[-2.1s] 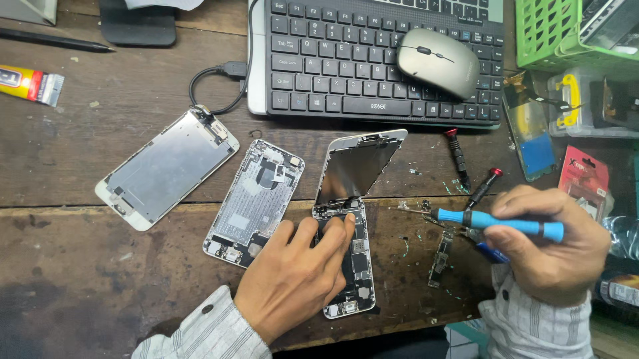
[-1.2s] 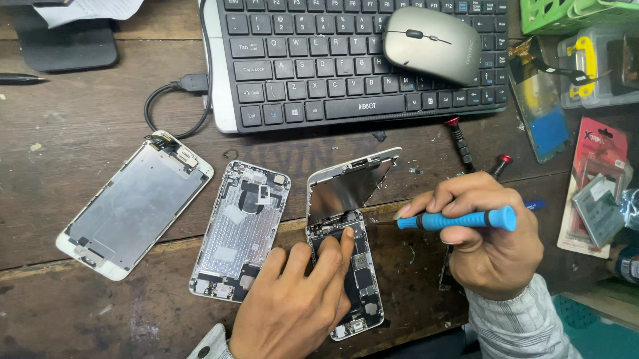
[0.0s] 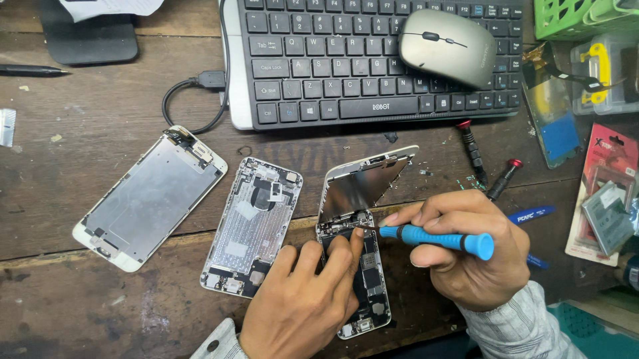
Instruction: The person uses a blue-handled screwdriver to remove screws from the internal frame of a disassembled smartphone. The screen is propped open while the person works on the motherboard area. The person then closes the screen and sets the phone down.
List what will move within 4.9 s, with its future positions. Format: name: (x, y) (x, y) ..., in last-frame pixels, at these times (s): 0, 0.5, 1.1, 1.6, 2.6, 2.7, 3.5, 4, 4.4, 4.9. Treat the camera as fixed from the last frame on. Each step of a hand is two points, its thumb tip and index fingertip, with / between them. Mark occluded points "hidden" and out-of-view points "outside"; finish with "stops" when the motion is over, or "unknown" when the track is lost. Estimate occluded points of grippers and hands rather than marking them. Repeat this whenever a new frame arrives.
blue-handled screwdriver: (431, 238) (428, 237) (451, 218) (453, 216) (446, 219) (447, 220) (445, 235) (457, 231) (438, 221) (433, 217)
left hand: (350, 273)/(361, 227) (351, 273)/(360, 226) (347, 274)/(342, 259) (348, 274)/(347, 252) (348, 271)/(350, 238) (349, 270)/(350, 240) (348, 272)/(352, 236) (348, 271)/(356, 227) stops
right hand: (420, 259)/(437, 228) (416, 260)/(432, 227) (459, 234)/(467, 210) (461, 230)/(468, 208) (452, 231)/(458, 212) (454, 235)/(462, 215) (442, 257)/(453, 225) (463, 252)/(478, 222) (429, 235)/(455, 223) (425, 231)/(445, 212)

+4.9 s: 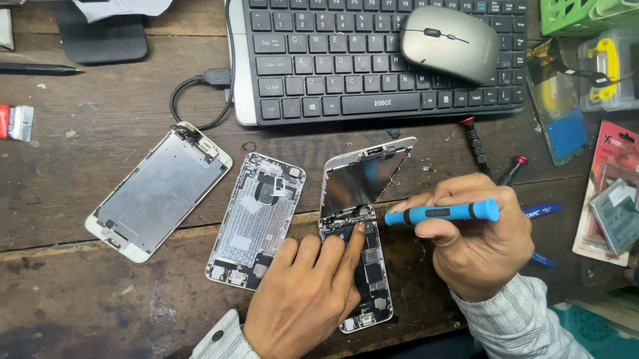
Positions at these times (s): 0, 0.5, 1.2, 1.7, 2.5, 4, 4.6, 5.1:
blue-handled screwdriver: (435, 213) (432, 214) (392, 235) (386, 231) (378, 233) stops
right hand: (427, 227)/(448, 209) (423, 230)/(445, 210) (370, 258)/(409, 232) (394, 245)/(404, 220) (385, 241)/(427, 245) (385, 231)/(433, 245) (382, 227)/(430, 243) (386, 239)/(416, 237)

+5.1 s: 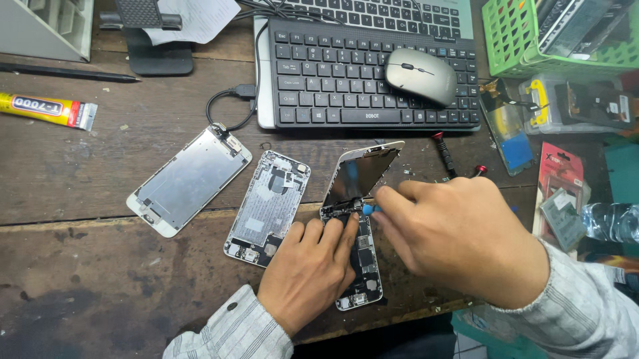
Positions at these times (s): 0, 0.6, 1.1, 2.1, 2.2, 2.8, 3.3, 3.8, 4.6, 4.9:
blue-handled screwdriver: (369, 209) (370, 208) (407, 201) (416, 210) (415, 210) (417, 211) (423, 224) (418, 220) stops
left hand: (351, 258)/(356, 214) (351, 258)/(356, 214) (353, 258)/(356, 212) (349, 249)/(358, 210) (350, 250)/(358, 209) (350, 250)/(357, 210) (349, 249)/(356, 208) stops
right hand: (377, 215)/(400, 212) (378, 204)/(410, 212) (409, 208)/(411, 192) (412, 214)/(418, 208) (412, 212)/(417, 209) (417, 215)/(419, 208) (433, 226)/(436, 219) (426, 225)/(432, 220) (421, 228)/(429, 220) (420, 228)/(427, 220)

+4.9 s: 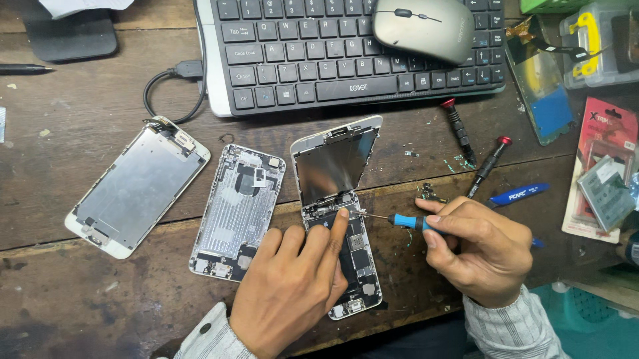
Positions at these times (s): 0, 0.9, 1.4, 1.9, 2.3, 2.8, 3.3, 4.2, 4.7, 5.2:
blue-handled screwdriver: (414, 222) (392, 222) (396, 222) (444, 215) (453, 222) (414, 179) (423, 207) (420, 209) (418, 211) (416, 213)
opened smartphone with attached white screen: (337, 208) (336, 211) (335, 211) (336, 210) (336, 209) (336, 215) (344, 231) stops
right hand: (423, 233)/(431, 222) (398, 231)/(408, 224) (403, 231)/(411, 223) (459, 220)/(462, 206) (457, 237)/(469, 221) (348, 194)/(360, 158) (359, 201)/(357, 187) (360, 196)/(356, 188) stops

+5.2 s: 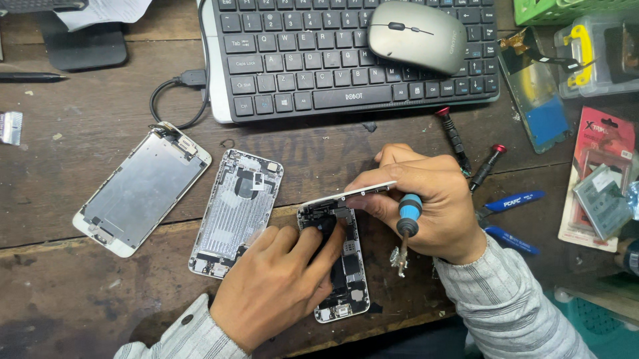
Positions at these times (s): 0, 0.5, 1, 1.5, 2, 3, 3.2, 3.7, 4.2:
blue-handled screwdriver: (408, 218) (408, 218) (408, 219) (409, 223) (408, 222) (407, 220) (407, 218) (464, 193) (477, 202)
right hand: (353, 201)/(350, 193) (352, 202)/(349, 194) (354, 201)/(351, 195) (352, 206)/(353, 195) (352, 206)/(352, 194) (347, 209)/(351, 191) (349, 210)/(352, 192) (477, 207)/(484, 175) (492, 218)/(477, 195)

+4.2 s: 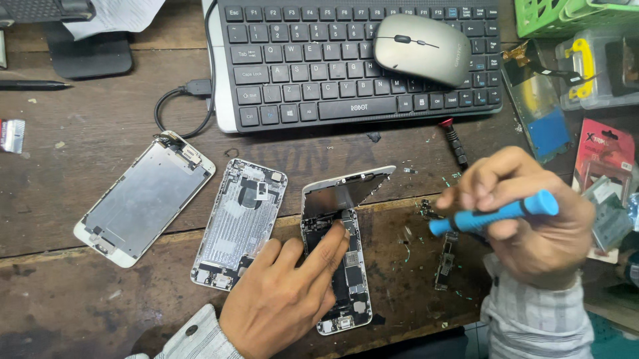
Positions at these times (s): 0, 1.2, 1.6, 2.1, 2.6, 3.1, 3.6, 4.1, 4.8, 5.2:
blue-handled screwdriver: (484, 216) (451, 218) (436, 207) (433, 206) (435, 208) stops
right hand: (500, 234)/(484, 209) (472, 224)/(488, 205) (452, 209)/(464, 189) (451, 208)/(459, 188) (453, 209)/(463, 191) (454, 209)/(464, 193) stops

